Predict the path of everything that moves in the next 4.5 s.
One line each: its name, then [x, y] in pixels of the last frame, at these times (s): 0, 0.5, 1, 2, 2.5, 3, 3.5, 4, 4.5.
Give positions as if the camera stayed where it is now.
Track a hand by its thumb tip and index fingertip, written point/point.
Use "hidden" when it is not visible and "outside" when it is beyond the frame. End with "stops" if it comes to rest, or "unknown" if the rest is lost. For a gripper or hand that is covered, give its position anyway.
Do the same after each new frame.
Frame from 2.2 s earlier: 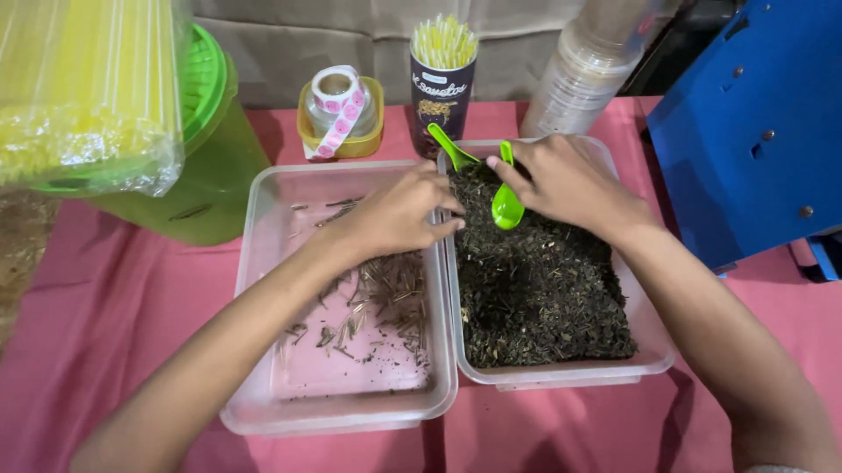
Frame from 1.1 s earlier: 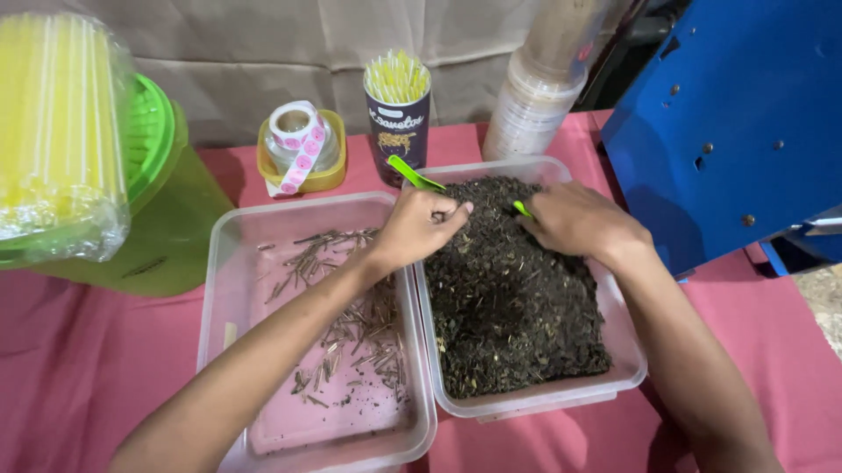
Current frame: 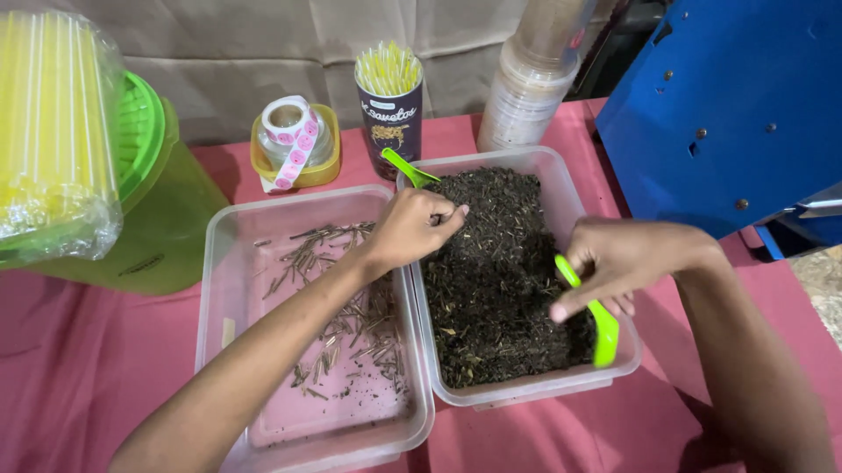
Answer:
green plastic spoon: [596, 315] [586, 329] [583, 309] [522, 174] [538, 177] [507, 174] [526, 165] [526, 176] [521, 223]
left hand: [466, 208]/[427, 229] [465, 212]/[431, 239] [466, 219]/[434, 238] [460, 208]/[430, 232] [465, 209]/[431, 228] [467, 235]/[470, 219] [445, 213]/[448, 201] stops
right hand: [559, 323]/[612, 315] [562, 343]/[602, 341] [563, 320]/[587, 320] [522, 165]/[525, 160] [529, 169]/[546, 174] [490, 183]/[515, 200] [522, 146]/[535, 162] [521, 187]/[530, 191] [506, 227]/[532, 232]

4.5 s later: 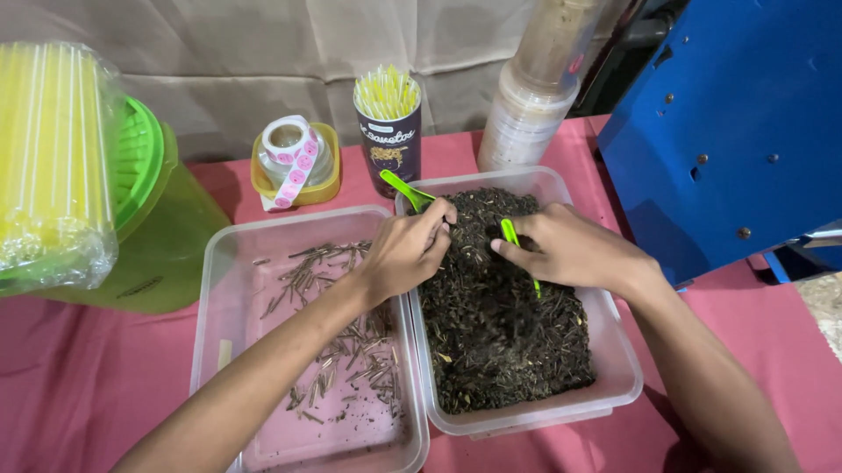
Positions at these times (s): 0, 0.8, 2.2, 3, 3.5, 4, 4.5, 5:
green plastic spoon: [518, 250] [477, 282] [475, 287] [543, 203] [543, 188] [541, 195] [532, 202] [527, 192]
left hand: [443, 234]/[451, 227] [437, 228]/[446, 214] [439, 230]/[452, 218] [437, 235]/[449, 231] [443, 246]/[436, 240] [448, 241]/[441, 236] stops
right hand: [502, 254]/[529, 259] [487, 310]/[474, 302] [490, 289]/[473, 287] [558, 203]/[553, 187] [557, 189]/[547, 178] [560, 173]/[568, 198] [545, 182]/[546, 196] [542, 171]/[541, 188]

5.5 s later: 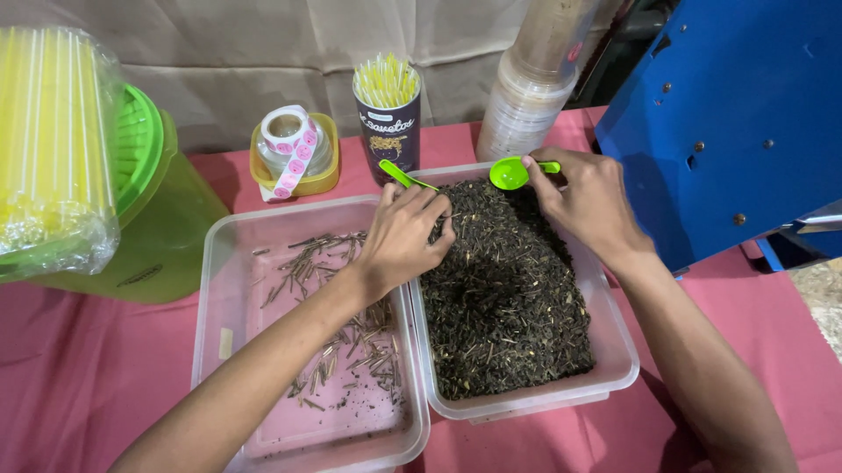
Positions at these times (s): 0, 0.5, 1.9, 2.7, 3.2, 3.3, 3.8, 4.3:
green plastic spoon: [520, 171] [510, 186] [515, 176] [517, 179] [524, 179] [529, 179] [521, 185] [498, 198]
right hand: [530, 161]/[524, 163] [524, 172]/[517, 175] [520, 180]/[509, 178] [521, 177]/[513, 172] [535, 168]/[533, 163] [541, 161]/[538, 168] [535, 169]/[527, 176] [510, 179]/[505, 191]

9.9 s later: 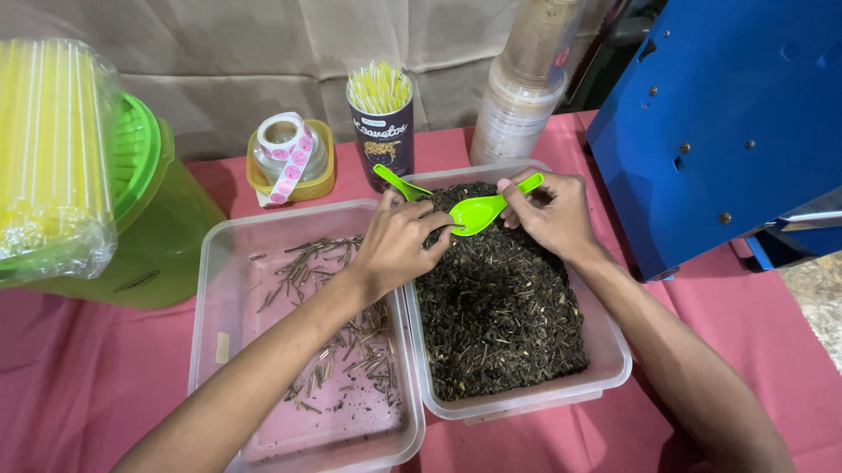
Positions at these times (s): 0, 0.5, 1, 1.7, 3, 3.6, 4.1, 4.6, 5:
green plastic spoon: [493, 205] [492, 206] [492, 206] [487, 214] [513, 197] [503, 215] [499, 218] [496, 211] [419, 250]
left hand: [450, 232]/[443, 233] [450, 230]/[444, 232] [451, 230]/[448, 229] [443, 221]/[448, 215] [448, 234]/[446, 218] [456, 247]/[447, 243] [459, 249]/[449, 245] [451, 234]/[443, 235] [376, 288]/[362, 284]
right hand: [505, 185]/[500, 195] [502, 186]/[499, 195] [502, 186]/[500, 197] [486, 200]/[489, 214] [528, 171]/[528, 192] [509, 183]/[519, 207] [505, 181]/[513, 203] [499, 181]/[508, 199] [419, 222]/[428, 235]

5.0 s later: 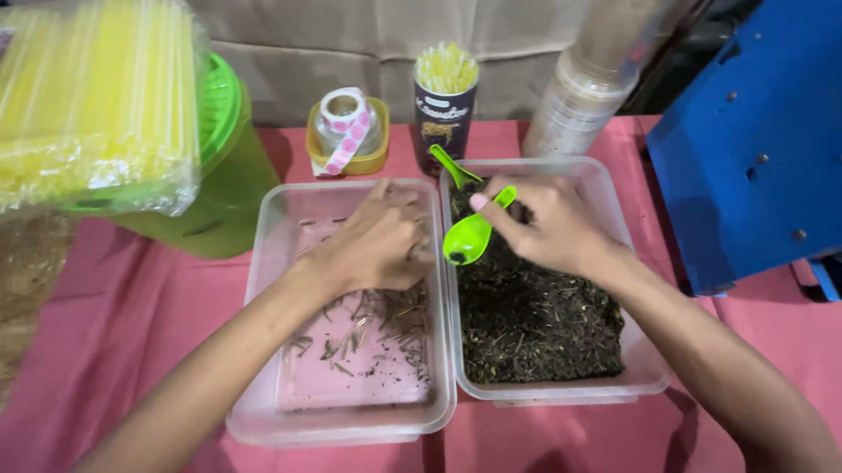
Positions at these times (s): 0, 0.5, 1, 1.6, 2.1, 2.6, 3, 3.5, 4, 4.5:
green plastic spoon: [476, 229] [567, 171] [570, 188] [556, 192] [588, 173] [574, 217] [570, 184] [580, 182] [565, 200] [565, 203]
left hand: [424, 263]/[410, 258] [488, 218]/[482, 207] [507, 222]/[505, 213] [514, 219]/[515, 211] [499, 225]/[511, 213] [494, 228]/[501, 228] [497, 217]/[510, 212] [495, 219]/[505, 218] [503, 227]/[506, 223] [497, 234]/[501, 231]
right hand: [480, 201]/[487, 215] [578, 136]/[589, 155] [581, 159]/[588, 177] [568, 163]/[569, 188] [597, 164]/[602, 171] [563, 207]/[582, 229] [572, 173]/[574, 182] [595, 153]/[604, 184] [576, 171]/[585, 197] [576, 175]/[586, 201]

